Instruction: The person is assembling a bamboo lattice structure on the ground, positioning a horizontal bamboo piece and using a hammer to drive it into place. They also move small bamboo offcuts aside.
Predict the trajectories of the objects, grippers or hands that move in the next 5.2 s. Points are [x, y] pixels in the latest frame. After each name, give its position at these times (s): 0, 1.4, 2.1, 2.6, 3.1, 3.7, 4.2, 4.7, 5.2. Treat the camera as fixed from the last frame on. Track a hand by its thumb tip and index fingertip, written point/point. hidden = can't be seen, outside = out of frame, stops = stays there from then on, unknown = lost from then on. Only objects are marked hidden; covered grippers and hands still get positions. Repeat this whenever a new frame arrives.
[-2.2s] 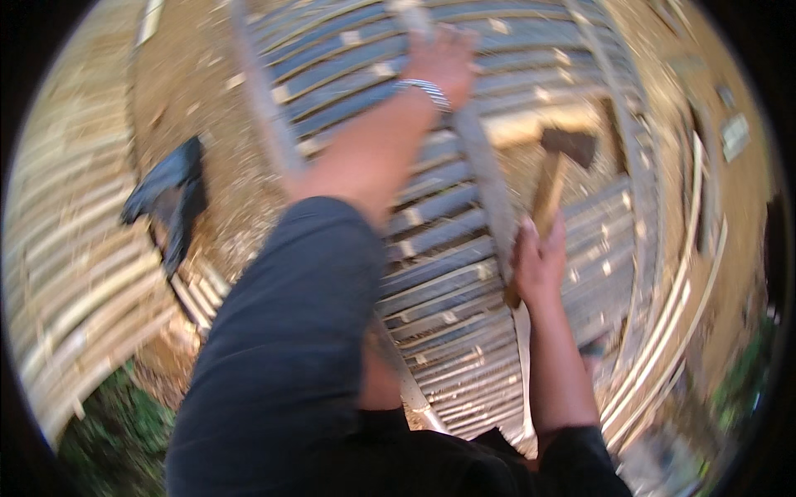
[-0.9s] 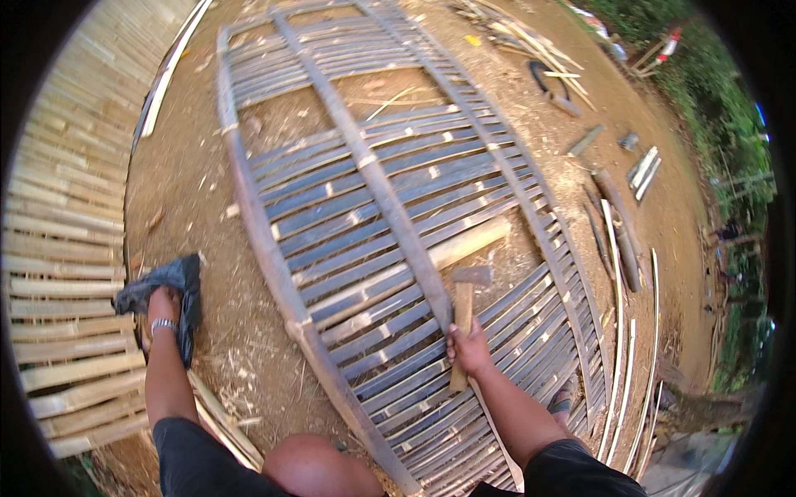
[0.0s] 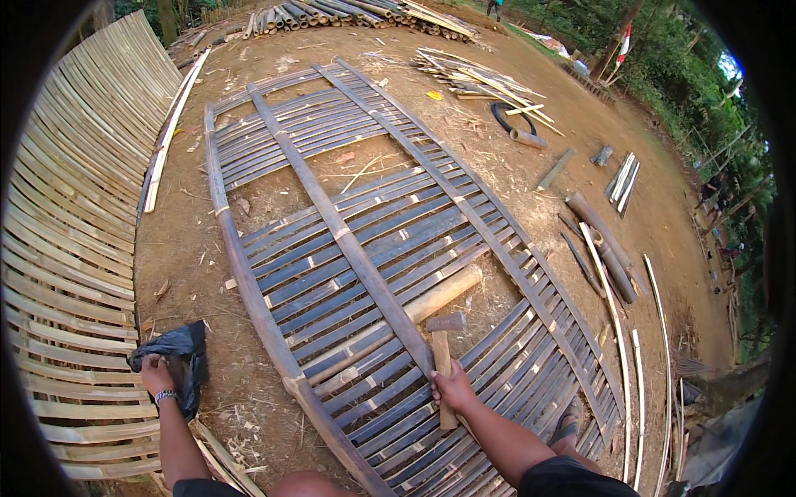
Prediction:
wooden-handled hatchet hammer: [442, 354] [444, 356] [444, 357] [432, 336] [426, 333] [426, 336] [440, 320] [468, 342] [437, 336]
left hand: [161, 358]/[159, 358] [401, 310]/[399, 307] [400, 314]/[397, 310] [401, 318]/[399, 315] [402, 319]/[400, 316] [392, 270]/[381, 245] unknown
right hand: [430, 376]/[436, 366] [431, 376]/[437, 365] [431, 378]/[436, 366] [427, 363]/[438, 341] [427, 359]/[436, 341] [426, 358]/[436, 339] [435, 349]/[443, 337] [428, 362]/[440, 345] [430, 361]/[436, 355]

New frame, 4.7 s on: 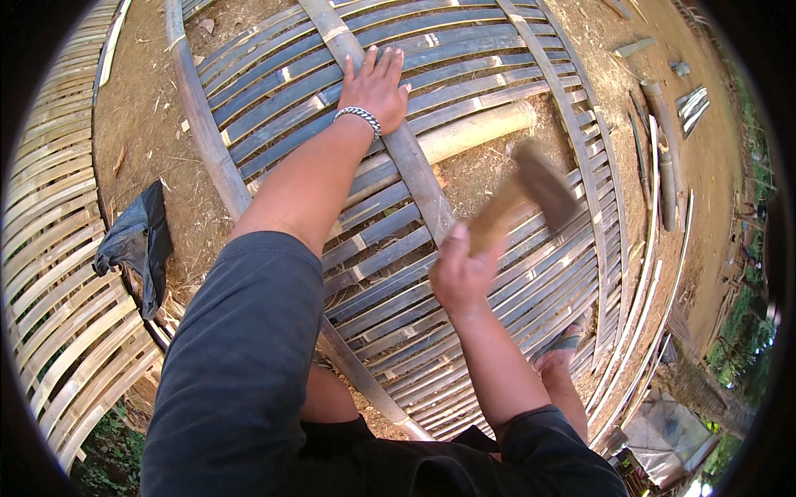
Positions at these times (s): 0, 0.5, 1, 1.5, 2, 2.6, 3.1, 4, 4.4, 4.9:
wooden-handled hatchet hammer: [501, 211] [460, 189] [437, 200] [456, 208] [538, 208] [507, 221] [556, 308] [553, 344] stops
short thick pale bamboo log: [429, 147] [429, 147] [429, 147] [429, 147] [429, 147] [429, 147] [429, 147] [429, 147] [421, 219] [431, 217]
dark bamboo lattice panel: [408, 159] [408, 159] [408, 159] [408, 159] [395, 164] [419, 168] [411, 176] [418, 179] [415, 181] [426, 175]
right hand: [440, 227]/[461, 203] [442, 222]/[453, 214] [431, 223]/[446, 214] [424, 217]/[428, 211] [478, 189]/[488, 173] [474, 206]/[480, 211] [541, 319]/[546, 311] [534, 193]/[557, 170] [523, 143]/[549, 140] [537, 121]/[553, 123]

